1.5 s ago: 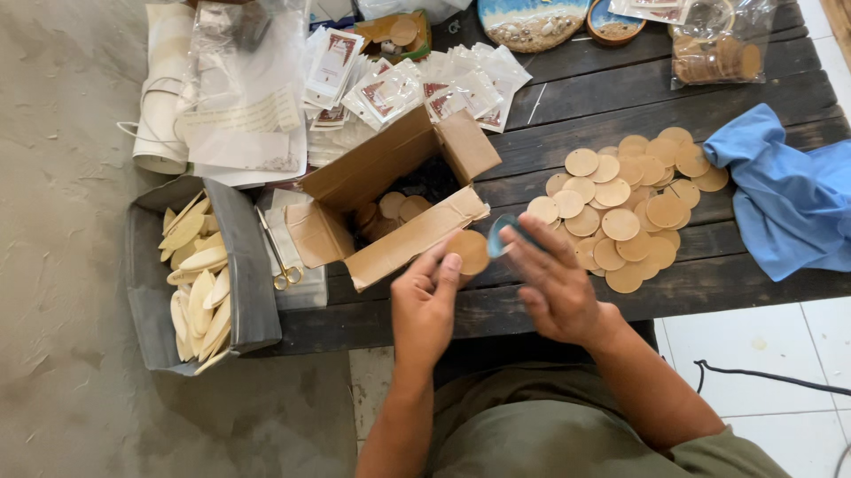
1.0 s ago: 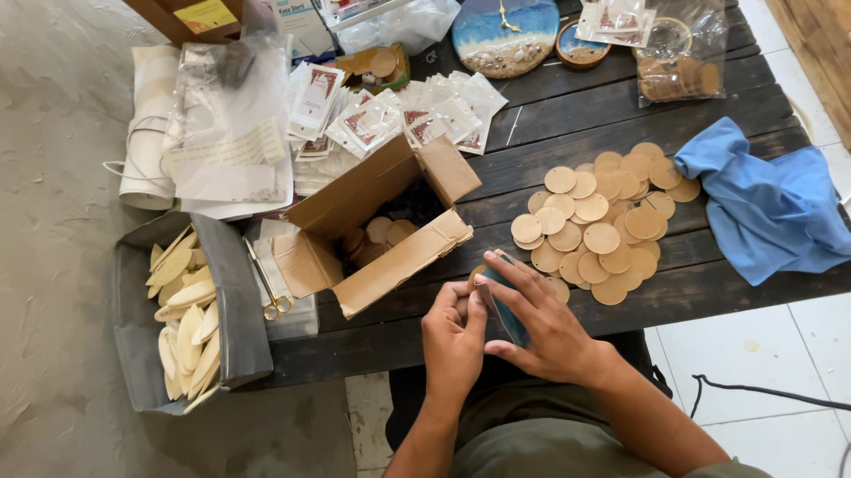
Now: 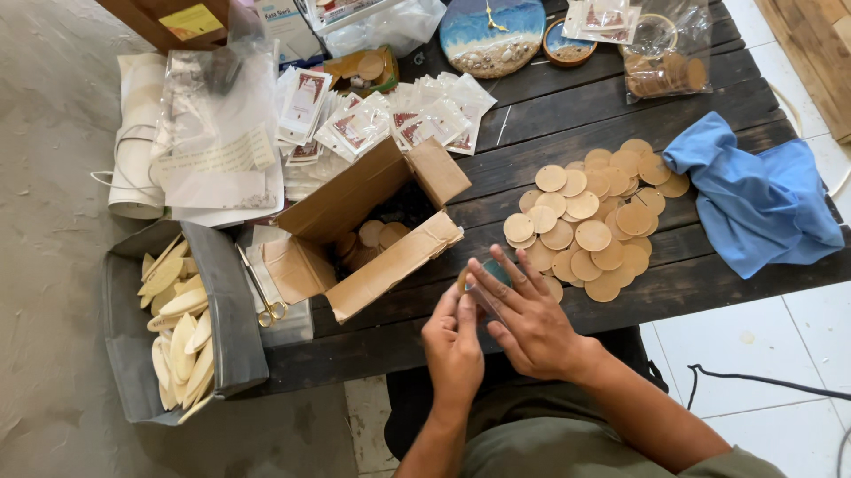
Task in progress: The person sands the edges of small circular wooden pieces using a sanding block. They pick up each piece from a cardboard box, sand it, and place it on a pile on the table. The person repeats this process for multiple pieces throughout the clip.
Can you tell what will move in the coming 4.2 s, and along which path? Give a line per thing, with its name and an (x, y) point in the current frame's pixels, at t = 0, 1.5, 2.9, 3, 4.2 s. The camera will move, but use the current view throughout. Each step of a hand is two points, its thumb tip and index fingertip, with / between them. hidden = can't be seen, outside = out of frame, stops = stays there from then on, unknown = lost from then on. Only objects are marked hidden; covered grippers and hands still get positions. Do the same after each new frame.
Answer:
folded sandpaper with blue backing: (489, 279) (516, 264) (529, 231) (549, 229) (502, 302)
round wooden disc: (465, 281) (509, 295) (507, 297) (510, 301) (481, 294)
left hand: (469, 296)/(471, 267) (512, 310)/(518, 285) (495, 306)/(506, 288) (502, 308)/(502, 278) (466, 287)/(499, 277)
right hand: (490, 323)/(469, 280) (522, 294)/(509, 243) (536, 261)/(518, 217) (557, 251)/(535, 204) (507, 351)/(492, 313)

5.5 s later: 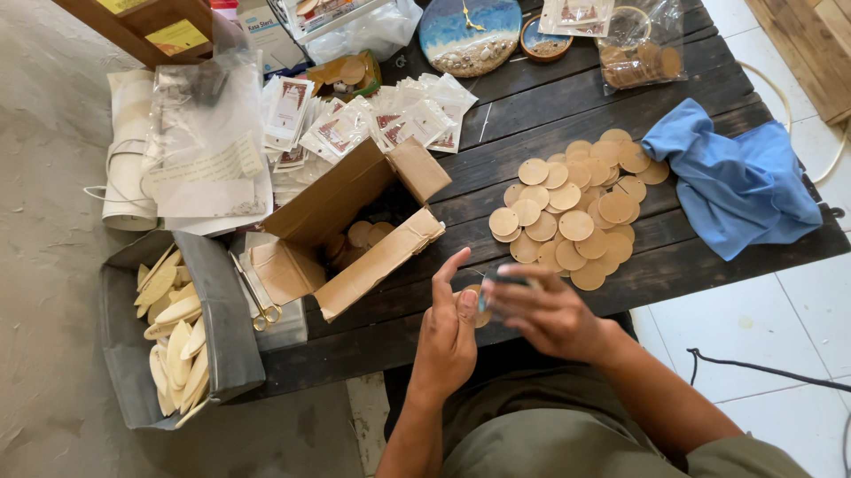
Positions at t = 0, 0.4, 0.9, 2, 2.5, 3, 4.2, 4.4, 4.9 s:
folded sandpaper with blue backing: (487, 295) (493, 283) (490, 291) (485, 279) (483, 295) (477, 295) (518, 249) (488, 284) (488, 286)
round wooden disc: (475, 305) (473, 309) (459, 302) (478, 310) (464, 312) (470, 325) (476, 298) (478, 309) hidden
left hand: (467, 292)/(465, 253) (487, 316)/(478, 277) (471, 313)/(440, 272) (486, 315)/(449, 269) (470, 320)/(435, 267) (486, 330)/(441, 270) (473, 310)/(438, 261) (463, 289)/(486, 285) (450, 276)/(488, 254)
right hand: (506, 328)/(487, 309) (503, 321)/(482, 292) (504, 331)/(480, 298) (504, 311)/(470, 283) (512, 317)/(470, 308) (500, 322)/(461, 303) (542, 264)/(506, 244) (512, 312)/(480, 284) (493, 321)/(472, 295)

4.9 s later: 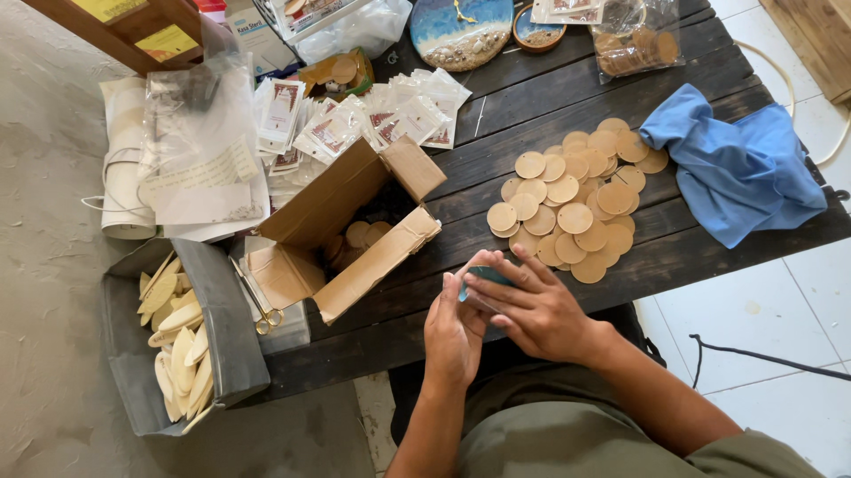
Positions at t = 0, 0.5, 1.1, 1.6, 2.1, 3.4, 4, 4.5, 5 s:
folded sandpaper with blue backing: (483, 283) (493, 273) (554, 244) (507, 232) (408, 257) (496, 268) (489, 268) (495, 282) (496, 293)
round wooden disc: hidden hidden hidden hidden (372, 265) (427, 284) (459, 288) (465, 288) (469, 290)
open cardboard box: (347, 228) (347, 228) (347, 228) (345, 229) (365, 275) (348, 228) stops
left hand: (445, 274)/(483, 250) (471, 281)/(473, 250) (535, 207)/(533, 204) (349, 261)/(342, 246) (355, 301)/(358, 294) (415, 283)/(420, 272) (447, 293)/(455, 270) (457, 292)/(465, 277) (457, 295)/(466, 278)
right hand: (489, 319)/(468, 292) (497, 304)/(476, 284) (576, 250)/(547, 240) (524, 229)/(485, 204) (421, 267)/(409, 258) (500, 283)/(489, 255) (499, 303)/(472, 305) (477, 340)/(464, 326) (479, 347)/(465, 336)

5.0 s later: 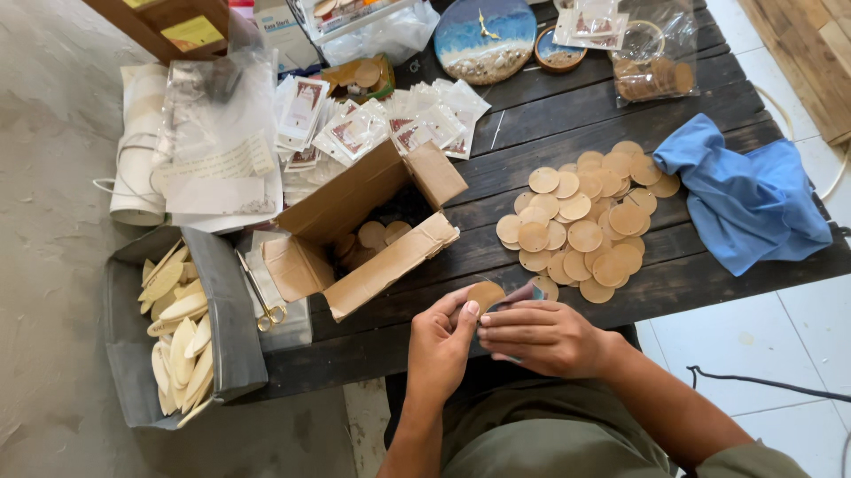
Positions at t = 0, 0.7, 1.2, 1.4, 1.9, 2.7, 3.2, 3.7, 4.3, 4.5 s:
folded sandpaper with blue backing: (516, 303) (518, 297) (516, 293) (510, 298) (526, 290) (520, 294) (517, 295) (508, 299) (502, 333) (503, 327)
round wooden disc: (485, 299) (486, 300) (486, 301) (488, 309) (494, 308) (494, 322) (490, 323) (482, 331) hidden hidden
left hand: (476, 303)/(484, 287) (479, 307)/(486, 287) (476, 304)/(490, 291) (481, 307)/(496, 291) (487, 307)/(503, 293) (483, 311)/(494, 304) (476, 306)/(492, 299) (474, 307)/(494, 298) (474, 311)/(483, 283) (477, 312)/(487, 281)
right hand: (496, 356)/(483, 345) (497, 352)/(490, 337) (495, 349)/(489, 331) (507, 330)/(503, 311) (516, 345)/(511, 327) (516, 343)/(506, 323) (510, 336)/(506, 331) (502, 344)/(499, 336) (495, 392)/(490, 384) (499, 382)/(494, 374)

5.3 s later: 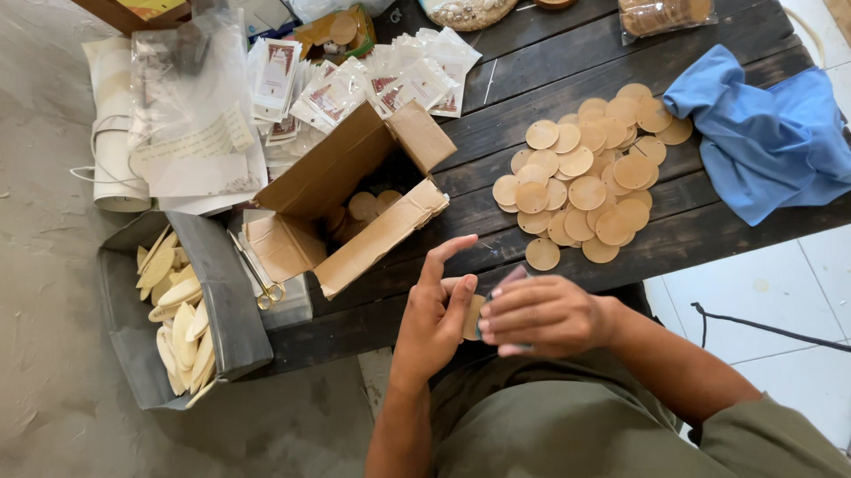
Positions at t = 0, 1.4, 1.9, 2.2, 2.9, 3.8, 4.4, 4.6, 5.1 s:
folded sandpaper with blue backing: (508, 295) (502, 268) (520, 249) (530, 239) (504, 284) (514, 244) (494, 285) (497, 286) (497, 299)
round wooden disc: (473, 317) (478, 301) (474, 297) (481, 292) (481, 302) (486, 291) (473, 299) (473, 299) (476, 307)
left hand: (463, 280)/(469, 240) (464, 281)/(479, 305) (464, 277)/(486, 281) (466, 282)/(479, 258) (471, 291)/(487, 276) (467, 283)/(480, 262) (459, 279)/(466, 257) (458, 277)/(465, 258) (456, 281)/(471, 267)
right hand: (495, 351)/(491, 345) (499, 317)/(491, 306) (518, 277)/(507, 267) (532, 267)/(525, 255) (503, 339)/(495, 328) (523, 253)/(513, 251) (492, 340)/(482, 329) (489, 347)/(482, 334) (490, 364)/(484, 353)

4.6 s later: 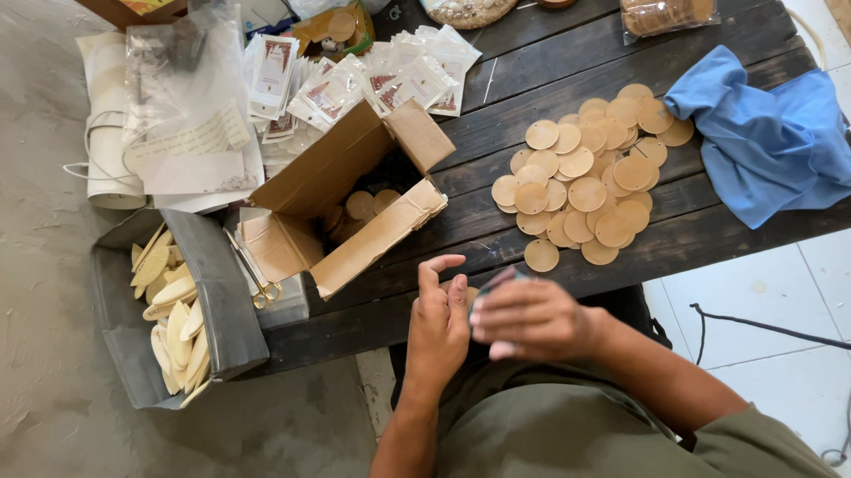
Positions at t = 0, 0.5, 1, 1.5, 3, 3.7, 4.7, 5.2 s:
folded sandpaper with blue backing: (495, 288) (494, 301) (497, 299) (493, 291) (543, 280) (468, 264) (432, 226) (415, 207)
round wooden disc: (471, 300) (474, 308) (473, 333) (473, 330) (528, 233) hidden hidden hidden
round wooden disc: (387, 200) (387, 200) (387, 200) (387, 200) (387, 200) (387, 200) (379, 211) (373, 218)
open cardboard box: (350, 200) (350, 200) (350, 200) (350, 200) (350, 200) (362, 233) (375, 251) (365, 224)
left hand: (455, 278)/(463, 258) (454, 282)/(469, 267) (469, 287)/(483, 268) (457, 279)/(471, 248) (465, 252)/(489, 247) (399, 280)/(382, 264) (419, 309)/(396, 274) (389, 290)/(373, 243)
right hand: (487, 350)/(480, 337) (488, 367)/(481, 356) (496, 357)/(489, 345) (487, 345)/(484, 334) (543, 234)/(530, 248) (436, 270)/(465, 278) (383, 223)/(383, 217) (376, 207)/(379, 209)

